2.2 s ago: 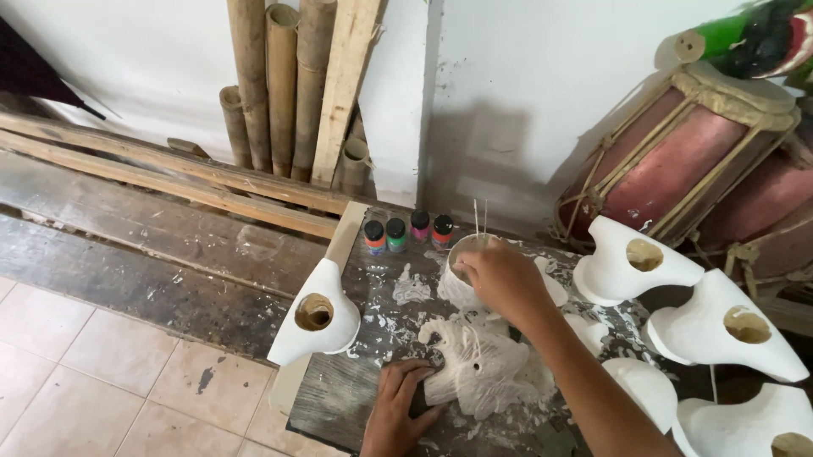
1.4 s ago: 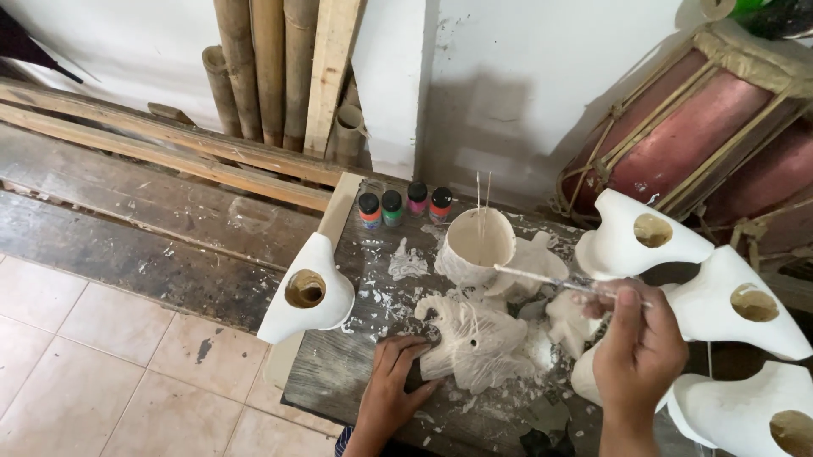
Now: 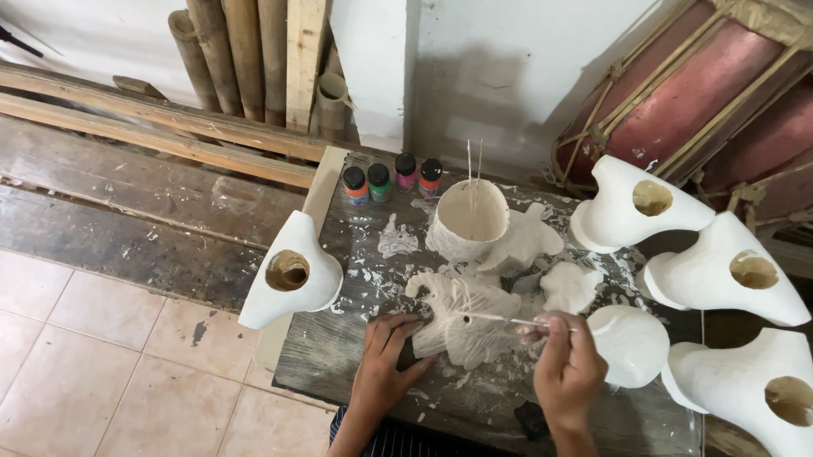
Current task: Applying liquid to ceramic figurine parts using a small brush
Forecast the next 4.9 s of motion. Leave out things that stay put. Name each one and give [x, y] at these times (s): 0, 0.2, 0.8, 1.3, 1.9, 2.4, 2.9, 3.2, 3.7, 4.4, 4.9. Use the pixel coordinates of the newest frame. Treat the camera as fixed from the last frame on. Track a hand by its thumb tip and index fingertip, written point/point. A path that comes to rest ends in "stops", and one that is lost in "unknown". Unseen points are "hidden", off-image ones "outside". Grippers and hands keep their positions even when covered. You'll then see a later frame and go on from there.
small thin paintbrush: [518, 321] [543, 315] [531, 328] [530, 300] [537, 304] [544, 312] [529, 309] [522, 313] [516, 312] [510, 308] [499, 309]
right hand: [556, 326]/[551, 314] [590, 323]/[580, 312] [579, 334]/[565, 326] [576, 307]/[564, 297] [586, 309]/[570, 302] [593, 318]/[575, 314] [575, 312]/[559, 306] [567, 313]/[554, 307] [560, 307]/[543, 303] [551, 305]/[534, 300] [537, 303]/[521, 301]

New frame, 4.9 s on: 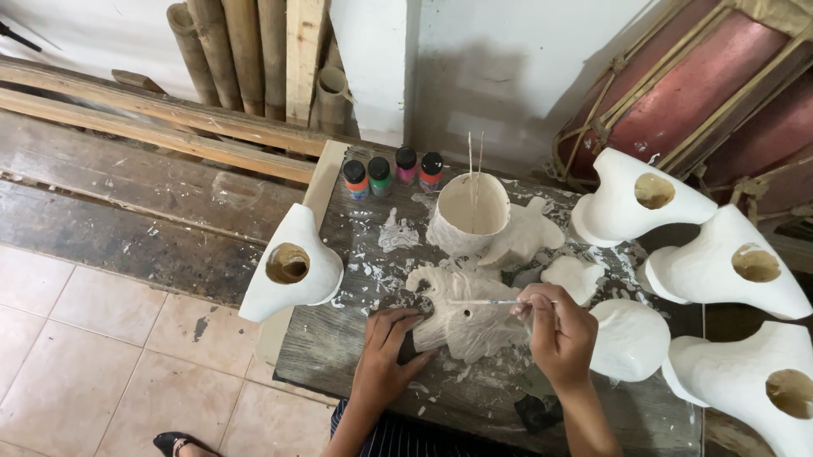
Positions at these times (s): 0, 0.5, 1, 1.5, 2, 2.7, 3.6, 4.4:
small thin paintbrush: [500, 302] [499, 304] [514, 302] [517, 301] [541, 302] [541, 295] [554, 311] [539, 326]
right hand: [538, 296]/[522, 294] [535, 295]/[520, 297] [554, 294]/[535, 295] [556, 292]/[538, 292] [586, 300]/[569, 297] [588, 295]/[571, 293] [607, 314]/[589, 311] [582, 325]/[565, 324]

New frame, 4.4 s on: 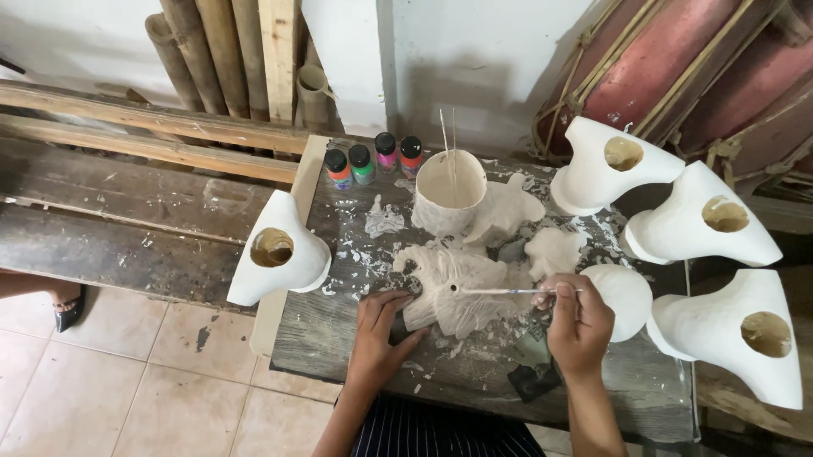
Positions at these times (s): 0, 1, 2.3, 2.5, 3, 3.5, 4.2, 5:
small thin paintbrush: [521, 291] [495, 298] [529, 302] [522, 306] [511, 309] [500, 312] [485, 321] [519, 309]
right hand: [561, 286]/[546, 287] [530, 288]/[516, 290] [572, 303]/[556, 298] [565, 304]/[549, 301] [556, 308]/[540, 305] [543, 311]/[528, 307] [521, 316]/[506, 321] [569, 316]/[553, 305]

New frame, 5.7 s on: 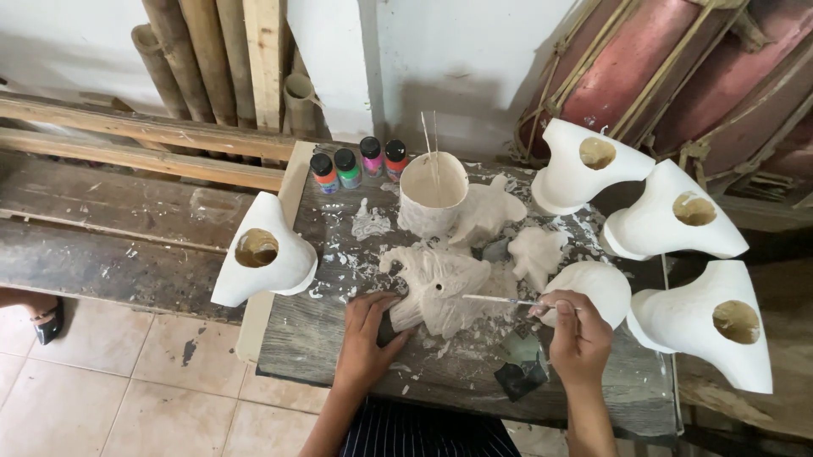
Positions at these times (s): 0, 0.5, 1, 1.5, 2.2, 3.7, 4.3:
small thin paintbrush: [516, 302] [522, 310] [529, 302] [521, 305] [455, 316] [440, 303] [433, 305]
left hand: [409, 330]/[397, 299] [413, 330]/[398, 298] [412, 330]/[396, 299] [409, 330]/[396, 298] [403, 333]/[384, 300] [398, 332]/[383, 303] [411, 345]/[368, 291]
right hand: [562, 304]/[544, 300] [559, 302]/[542, 302] [570, 301]/[553, 298] [561, 300]/[541, 302] [487, 313]/[474, 317] [479, 303]/[468, 301] [465, 300]/[453, 301]

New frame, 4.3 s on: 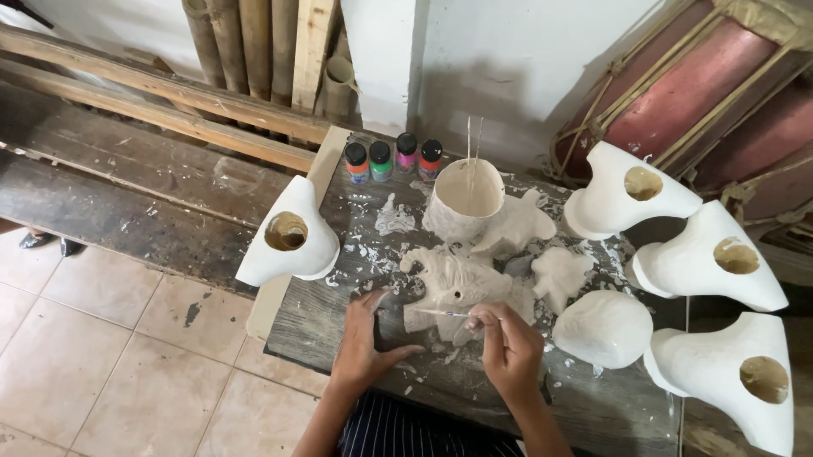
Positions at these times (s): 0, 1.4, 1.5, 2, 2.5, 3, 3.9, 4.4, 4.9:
small thin paintbrush: [452, 315] [458, 314] [461, 309] [459, 312] [452, 326] [456, 326] [469, 307] [488, 280] [486, 281]
left hand: [420, 348]/[386, 289] [380, 328]/[382, 289] stops
right hand: [485, 315]/[473, 314] [493, 310]/[480, 313] [493, 310]/[482, 308] [492, 309]/[479, 312] [480, 318]/[468, 322] [483, 320]/[473, 325] [499, 303]/[485, 309] [525, 286]/[512, 286] [522, 277]/[508, 277]

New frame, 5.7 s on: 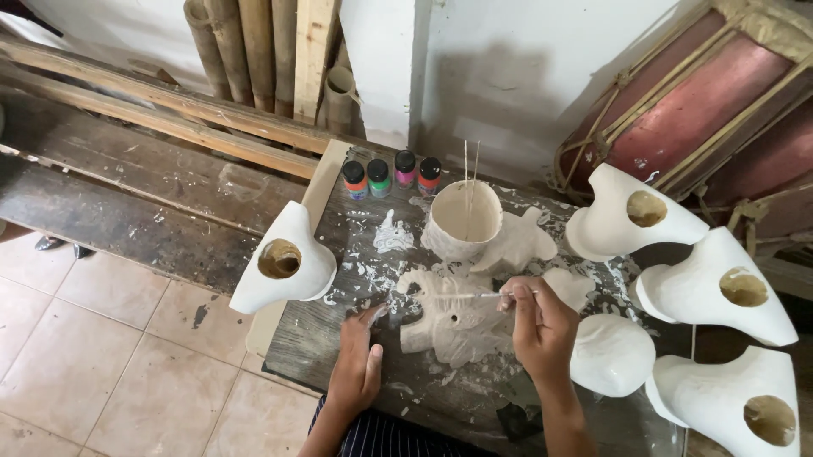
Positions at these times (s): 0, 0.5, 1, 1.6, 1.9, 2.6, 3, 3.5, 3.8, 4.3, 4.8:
small thin paintbrush: [480, 294] [482, 284] [480, 295] [498, 297] [492, 300] [517, 290] [527, 299] [515, 288] [509, 301] [517, 308] [535, 302]
left hand: [376, 344]/[382, 308] [375, 342]/[381, 307] [374, 342]/[378, 306] [374, 335]/[381, 306] [368, 332]/[380, 308] [368, 335]/[380, 312] [368, 337]/[380, 313] [381, 336]/[380, 308] [417, 359]/[375, 284] [431, 356]/[389, 273] [431, 353]/[393, 272]
right hand: [520, 289]/[504, 291] [518, 283]/[505, 280] [518, 289]/[504, 289] [533, 282]/[518, 293] [528, 284]/[511, 291] [564, 289]/[546, 292] [575, 295]/[556, 302] [555, 297]/[541, 290] [546, 296]/[526, 301] [570, 302]/[547, 315] [583, 300]/[555, 315]

